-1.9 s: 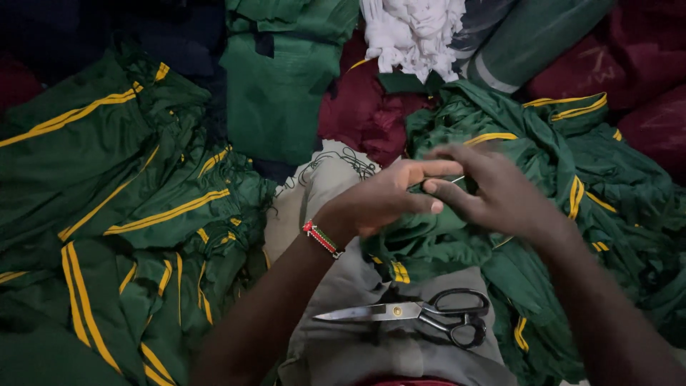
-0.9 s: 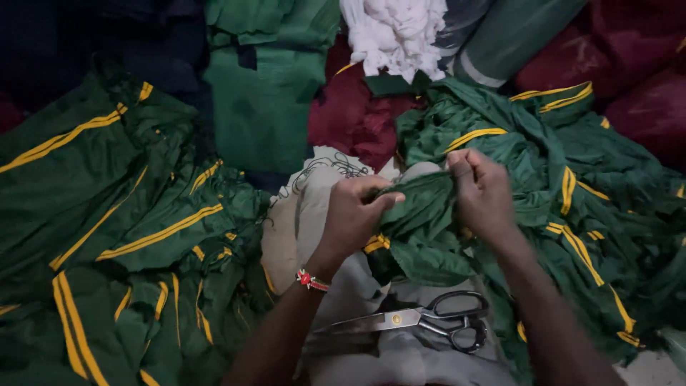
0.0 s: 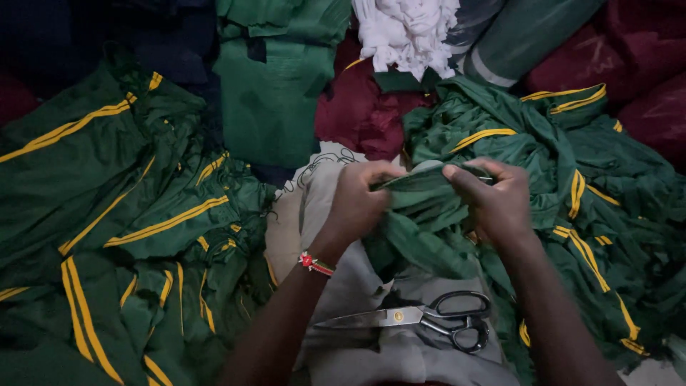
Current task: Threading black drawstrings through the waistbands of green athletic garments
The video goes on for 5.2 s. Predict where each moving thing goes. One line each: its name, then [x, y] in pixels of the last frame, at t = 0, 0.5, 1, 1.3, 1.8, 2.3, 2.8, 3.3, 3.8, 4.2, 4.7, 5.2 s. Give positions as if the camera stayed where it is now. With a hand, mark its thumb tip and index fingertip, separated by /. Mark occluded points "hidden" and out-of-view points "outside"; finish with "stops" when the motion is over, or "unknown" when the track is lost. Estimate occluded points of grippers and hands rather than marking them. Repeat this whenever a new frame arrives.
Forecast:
green shorts with yellow stripes: [423, 220] [423, 231] [421, 230] [427, 241] [426, 210] [420, 226] [430, 212] [422, 210] [427, 230] [433, 221] [441, 204] [430, 206]
left hand: [396, 186]/[411, 171] [421, 179]/[419, 173] [415, 198]/[416, 192] [426, 183]/[430, 186] [368, 157]/[376, 175] [424, 177]/[432, 166] [423, 178]/[425, 174] [380, 197]/[401, 179] [417, 189]/[426, 181] [426, 177]/[412, 202] [407, 177]/[419, 198] [419, 169]/[421, 170]
right hand: [448, 166]/[457, 173] [416, 174]/[416, 166] [450, 176]/[457, 183] [440, 160]/[442, 180] [533, 167]/[507, 166] [413, 180]/[414, 162] [455, 163]/[462, 167] [448, 170]/[459, 169] [419, 176]/[430, 184] [470, 181]/[463, 200] [498, 156]/[509, 143] [443, 172]/[475, 186]

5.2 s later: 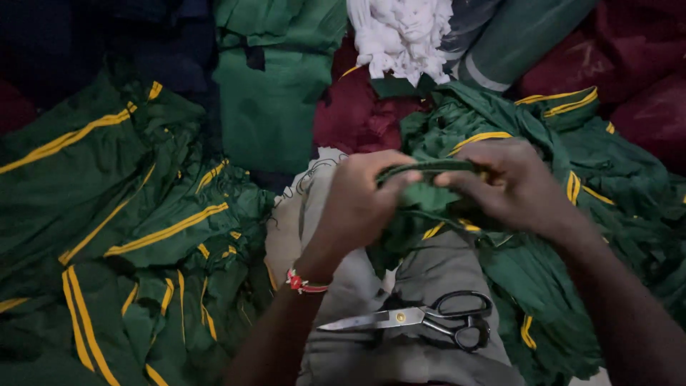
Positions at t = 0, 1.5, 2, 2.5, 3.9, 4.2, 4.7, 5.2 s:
green shorts with yellow stripes: [427, 209] [418, 196] [421, 210] [402, 174] [416, 177] [422, 199] [428, 204] [434, 202]
left hand: [415, 172]/[418, 174] [389, 170]/[409, 153] [425, 163]/[417, 180] [348, 142]/[351, 160] [375, 157]/[382, 134] [424, 146]/[430, 145] [411, 184]/[413, 186] [437, 160]/[429, 172]
right hand: [439, 175]/[470, 188] [452, 147]/[470, 149] [461, 124]/[437, 160] [457, 123]/[454, 131] [466, 133]/[472, 140] [414, 149]/[410, 128] [440, 153]/[449, 162] [467, 121]/[437, 150]

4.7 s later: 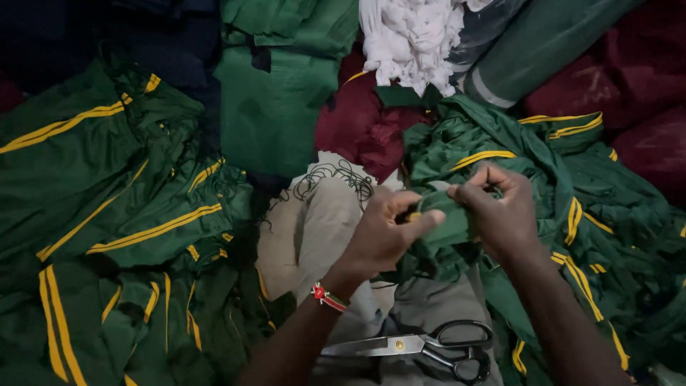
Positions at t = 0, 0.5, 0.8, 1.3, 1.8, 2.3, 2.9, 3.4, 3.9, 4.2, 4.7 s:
green shorts with yellow stripes: [442, 238] [451, 240] [446, 240] [436, 219] [513, 185] [479, 224] [459, 229] [445, 225] [460, 251] [457, 266] [452, 235]
left hand: [426, 217]/[429, 218] [458, 198]/[447, 207] [450, 212]/[448, 216] [405, 202]/[422, 226] [659, 20]/[544, 25] [549, 129]/[555, 128] [463, 194]/[461, 184] [397, 202]/[414, 191] [464, 224]/[457, 232] [473, 203]/[475, 199] [421, 210]/[417, 205]
right hand: [456, 184]/[465, 194] [493, 159]/[456, 183] [479, 183]/[488, 198] [504, 185]/[502, 180] [605, 59]/[605, 40] [511, 147]/[514, 108] [507, 196]/[500, 195] [495, 173]/[491, 174] [473, 203]/[482, 199] [451, 180]/[457, 193] [530, 184]/[524, 202]

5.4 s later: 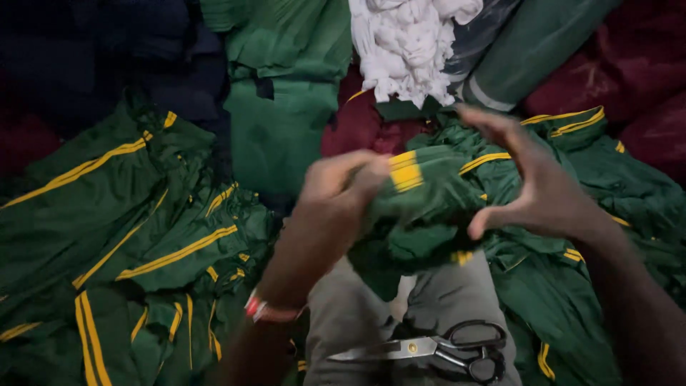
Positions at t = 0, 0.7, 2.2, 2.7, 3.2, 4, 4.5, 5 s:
green shorts with yellow stripes: [420, 220] [430, 222] [427, 270] [429, 274] [400, 206] [426, 223] [421, 229] [345, 224]
long metal threading needle: hidden hidden hidden hidden hidden [477, 182] [516, 164] hidden
black drawstring cord: [339, 195] [339, 195] [339, 195] [339, 195] [339, 195] [339, 195] [328, 195] [428, 181]
left hand: [389, 164]/[402, 189] [390, 191]/[393, 183] [423, 221]/[427, 233] [435, 221]/[436, 220] [415, 178]/[413, 169] [421, 203]/[424, 210] [409, 193]/[388, 222] [295, 196]/[294, 203]
right hand: [469, 232]/[463, 112] [469, 168]/[477, 174] [430, 226]/[433, 227] [443, 220]/[454, 234] [420, 197]/[421, 184] [479, 172]/[451, 178] [528, 154]/[537, 156] [590, 192]/[582, 193]

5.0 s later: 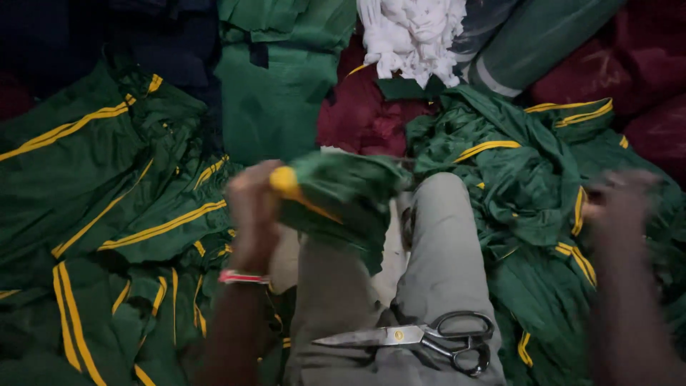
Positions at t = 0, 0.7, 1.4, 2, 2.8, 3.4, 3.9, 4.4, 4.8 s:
green shorts with yellow stripes: [341, 204] [420, 219] [420, 210] [386, 168] [432, 219] [446, 220] [421, 222] stops
black-handled tailor scissors: [407, 335] [407, 335] [407, 335] [407, 335] [407, 335] [407, 335] [398, 329] [437, 269] [385, 243]
long metal threading needle: hidden hidden hidden hidden hidden hidden [432, 310] [416, 275] [402, 246]
black drawstring cord: [429, 163] [311, 179] [351, 155] [315, 145] [286, 136] [349, 196] [323, 209] [300, 210] [294, 209]
left hand: [289, 171]/[287, 179] [377, 173]/[404, 150] [372, 144]/[366, 154] [311, 104]/[303, 108] [286, 138]/[281, 141] [422, 167]/[412, 182] [357, 206]/[359, 218] [326, 219]/[330, 231] [335, 223]/[340, 231]
right hand: [593, 184]/[584, 184] [455, 201]/[471, 193] [483, 191]/[512, 182] [449, 178]/[452, 180] [597, 313]/[595, 306] [466, 314]/[481, 303] [456, 355]/[443, 328] [461, 333]/[472, 311] [395, 273]/[399, 270]

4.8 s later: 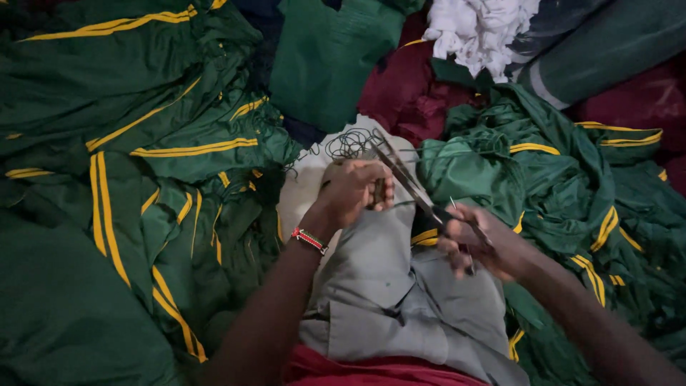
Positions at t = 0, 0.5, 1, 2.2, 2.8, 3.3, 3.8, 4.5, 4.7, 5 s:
green shorts with yellow stripes: [466, 188] [466, 188] [466, 188] [249, 23] outside outside stops
black-handled tailor scissors: [427, 206] [422, 289] [416, 287] stops
long metal threading needle: [454, 205] hidden hidden hidden hidden hidden [481, 170] [491, 148] [495, 151] [496, 154]
black drawstring cord: [352, 148] [368, 135] [402, 118] [424, 150] [368, 106] [388, 102] [448, 127] [455, 120] [447, 117] [445, 118]
left hand: [390, 170]/[392, 180] [361, 157]/[367, 166] [551, 179]/[546, 187] [172, 47]/[173, 30] [264, 1]/[261, 6] [490, 159]/[494, 161] [468, 169]/[466, 166] [499, 155]/[495, 150] [495, 155]/[496, 151] [495, 160]/[496, 156]
right hand: [444, 228]/[443, 229] [467, 323]/[475, 297] [515, 194]/[552, 203] [433, 213]/[455, 227] [420, 195]/[439, 211] [504, 123]/[517, 142] [554, 143]/[536, 144] [521, 148]/[517, 138] [517, 148]/[515, 142] [512, 148]/[509, 145]

